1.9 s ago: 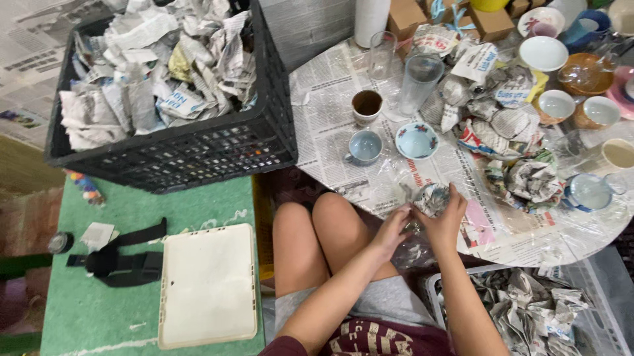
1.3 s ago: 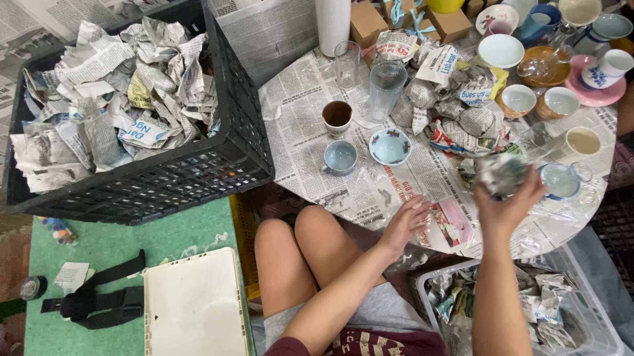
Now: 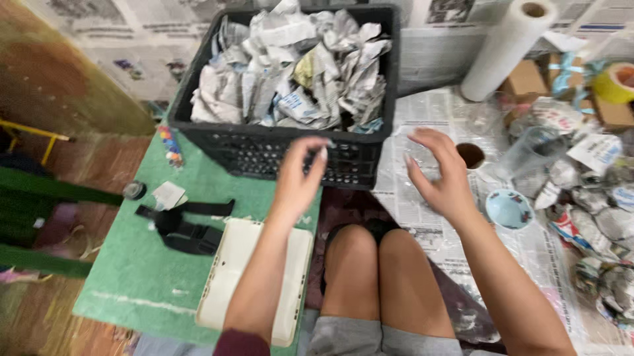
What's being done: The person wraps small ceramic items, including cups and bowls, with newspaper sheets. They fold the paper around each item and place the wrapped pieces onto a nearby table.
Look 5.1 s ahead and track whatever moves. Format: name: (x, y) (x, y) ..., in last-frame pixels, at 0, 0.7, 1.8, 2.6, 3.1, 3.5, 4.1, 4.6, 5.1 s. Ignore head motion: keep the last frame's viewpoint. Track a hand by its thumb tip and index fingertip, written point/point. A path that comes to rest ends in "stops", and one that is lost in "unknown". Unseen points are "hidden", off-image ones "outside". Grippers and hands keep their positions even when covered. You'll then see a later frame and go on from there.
newspaper sheet with blue lettering: (297, 105) (287, 103) (406, 242) (398, 276) (435, 279) (438, 281) (404, 272) (391, 275) (388, 264)
left hand: (322, 154)/(322, 143) (278, 121)/(268, 98) (373, 232)/(381, 236) (358, 250)/(370, 261) (383, 271)/(370, 251) (435, 332)/(418, 278) (332, 249)/(335, 250) (328, 258)/(315, 245) (439, 290)/(426, 246)
right hand: (409, 161)/(412, 137) (303, 123)/(317, 109) (433, 249)/(453, 225) (430, 295)/(426, 284) (469, 272)/(474, 259) (453, 273)/(459, 262) (462, 276)/(463, 268) (444, 267)/(457, 260) (438, 243)/(453, 232)

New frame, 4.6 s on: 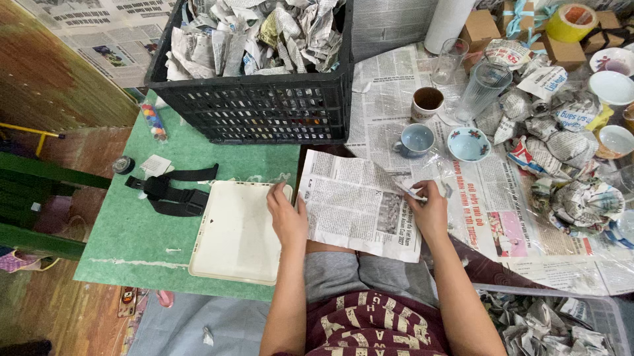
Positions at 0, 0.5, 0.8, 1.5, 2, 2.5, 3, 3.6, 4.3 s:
newspaper sheet with blue lettering: (359, 206) (358, 201) (361, 193) (356, 188) (358, 186) (356, 189) (347, 196) (345, 197) (337, 192)
clear glass mug: (449, 61) (449, 61) (449, 61) (443, 61) (431, 21) (408, 159) (380, 207) (369, 205) (364, 200)
left hand: (299, 195)/(287, 185) (402, 214)/(388, 178) (407, 207)/(391, 171) (395, 193)/(383, 163) (398, 193)/(387, 163) (391, 213)/(388, 173) (358, 197)/(362, 180) (373, 209)/(353, 177) (378, 219)/(347, 188)
right hand: (406, 195)/(418, 188) (401, 178)/(415, 168) (433, 137)/(443, 127) (441, 64)/(446, 55) (435, 35)/(444, 32) (436, 159)/(437, 159) (398, 194)/(398, 194) (382, 184)/(388, 166) (388, 220)/(375, 205)

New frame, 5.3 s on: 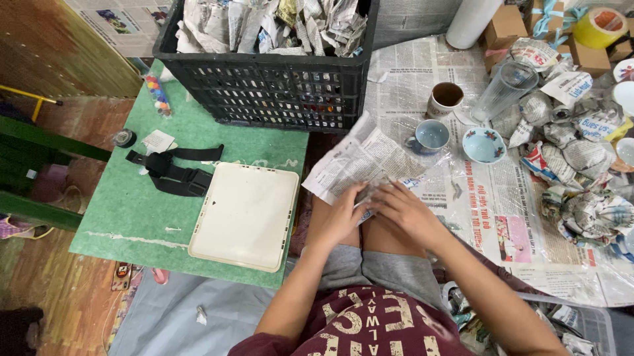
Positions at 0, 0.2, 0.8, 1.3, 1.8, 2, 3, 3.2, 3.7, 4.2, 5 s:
newspaper sheet with blue lettering: (361, 168) (359, 165) (356, 163) (357, 164) (390, 179) (395, 180) (406, 179) (402, 182) (399, 188) stops
left hand: (368, 204)/(363, 183) (361, 201)/(355, 184) (369, 214)/(350, 191) (365, 218)/(349, 189) (372, 226)/(367, 192) (374, 227)/(373, 194) (388, 198)/(387, 184) (388, 196)/(386, 184) (379, 187)/(375, 184) (384, 191)/(382, 181) (384, 186)/(383, 172)
right hand: (383, 218)/(369, 202) (377, 205)/(361, 191) (364, 195)/(355, 180) (368, 201)/(354, 184) (380, 225)/(376, 189) (383, 227)/(383, 191) (385, 207)/(395, 179) (389, 209)/(392, 180) (388, 220)/(391, 183) (388, 213)/(393, 179) (384, 201)/(399, 174)

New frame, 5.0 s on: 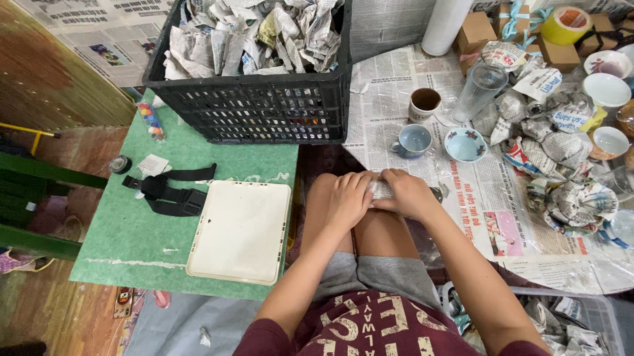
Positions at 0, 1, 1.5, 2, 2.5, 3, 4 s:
newspaper sheet with blue lettering: (382, 190) (378, 189) (378, 190) (379, 192) (376, 196) (365, 190) (353, 188)
left hand: (371, 191)/(369, 177) (350, 172)/(362, 167) (353, 170)/(359, 159) (358, 174)/(359, 160) (340, 188)/(342, 173) (303, 181)/(324, 175) (350, 213)/(372, 165)
right hand: (372, 205)/(384, 178) (372, 205)/(389, 180) (374, 207)/(388, 177) (375, 208)/(387, 173) (375, 215)/(370, 183) (347, 194)/(332, 170) (333, 214)/(323, 195)

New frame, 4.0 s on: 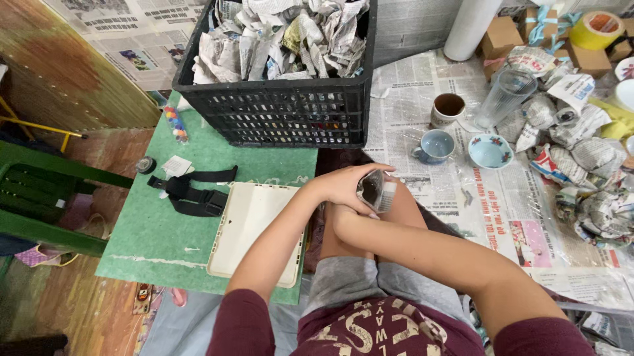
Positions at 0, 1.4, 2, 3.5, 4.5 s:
left hand: (371, 216)/(394, 169) (389, 174)/(380, 184) (370, 163)/(379, 174) (363, 201)/(357, 188) (384, 219)/(372, 194)
right hand: (351, 218)/(342, 198) (349, 289)/(330, 274) (345, 210)/(365, 185) (346, 208)/(363, 185) (367, 198)/(367, 185)

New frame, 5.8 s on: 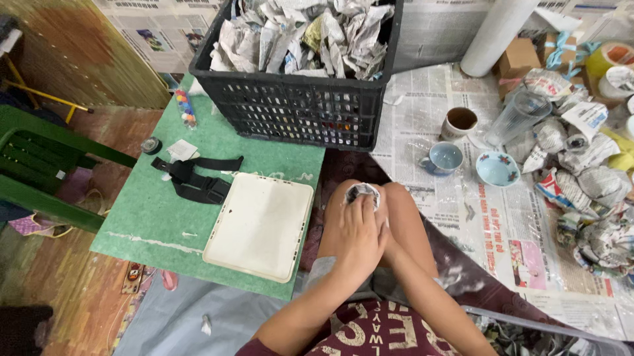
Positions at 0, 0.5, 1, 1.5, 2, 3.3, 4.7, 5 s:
left hand: (386, 224)/(369, 197) (391, 207)/(373, 200) (393, 227)/(374, 190) (380, 215)/(367, 199) (369, 219)/(367, 206) (355, 191)/(352, 178) (327, 197)/(320, 183) (332, 201)/(349, 194)
right hand: (353, 210)/(359, 195) (358, 206)/(365, 192) (359, 207)/(369, 190) (352, 209)/(367, 188) (355, 204)/(364, 190) (342, 211)/(364, 187) (346, 203)/(355, 187) (339, 217)/(354, 193)

